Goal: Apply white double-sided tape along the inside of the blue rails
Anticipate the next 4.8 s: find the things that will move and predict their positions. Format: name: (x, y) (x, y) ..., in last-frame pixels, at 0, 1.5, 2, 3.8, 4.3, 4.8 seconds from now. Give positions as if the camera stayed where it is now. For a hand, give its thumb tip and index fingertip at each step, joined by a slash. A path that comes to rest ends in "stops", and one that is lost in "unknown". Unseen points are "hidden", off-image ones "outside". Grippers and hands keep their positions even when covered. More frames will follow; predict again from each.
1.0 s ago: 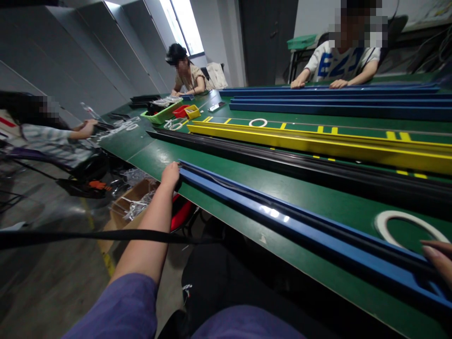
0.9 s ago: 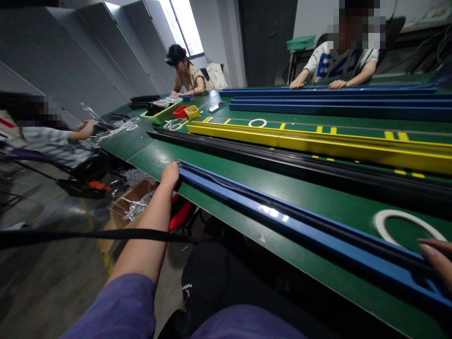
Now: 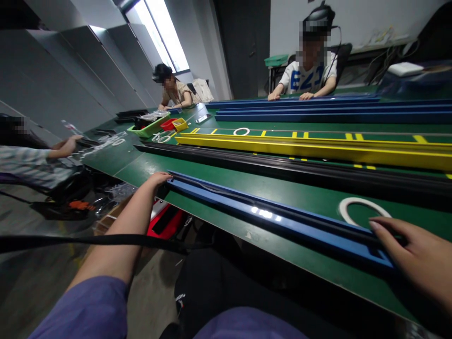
white tape backing strip: hidden (197, 196) (221, 209) hidden hidden hidden
left hand: (173, 178)/(172, 179) (192, 201)/(187, 202) (216, 214)/(211, 214) unknown
right hand: (375, 227)/(373, 225) (376, 226)/(374, 224) (386, 228)/(379, 222) unknown

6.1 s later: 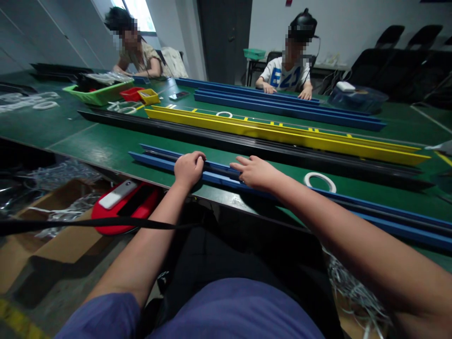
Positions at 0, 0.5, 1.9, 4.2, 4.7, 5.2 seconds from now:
blue channel rail with black insert: (293, 192) (292, 193) (292, 193) hidden hidden (233, 185)
white tape backing strip: hidden hidden (271, 188) (342, 210) (307, 207) (307, 206)
right hand: (242, 178)/(244, 182) (239, 179)/(241, 182) (276, 181)/(274, 181) (354, 221)/(352, 216) (327, 224)/(324, 217) (323, 218)/(323, 215)

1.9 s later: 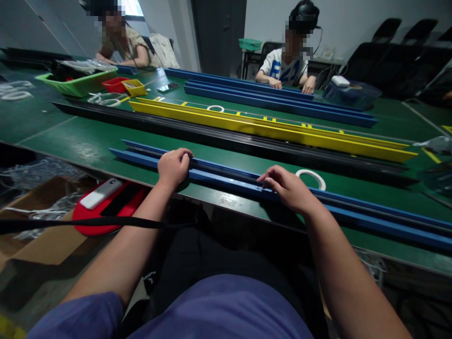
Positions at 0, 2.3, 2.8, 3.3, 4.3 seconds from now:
blue channel rail with black insert: (282, 191) hidden hidden (222, 183) (203, 183)
white tape backing strip: (260, 186) (331, 208) (296, 205) (297, 204) (245, 194)
right hand: (265, 179)/(263, 180) (343, 219)/(340, 214) (316, 222)/(313, 215) (312, 217)/(312, 214) (261, 208)/(259, 200)

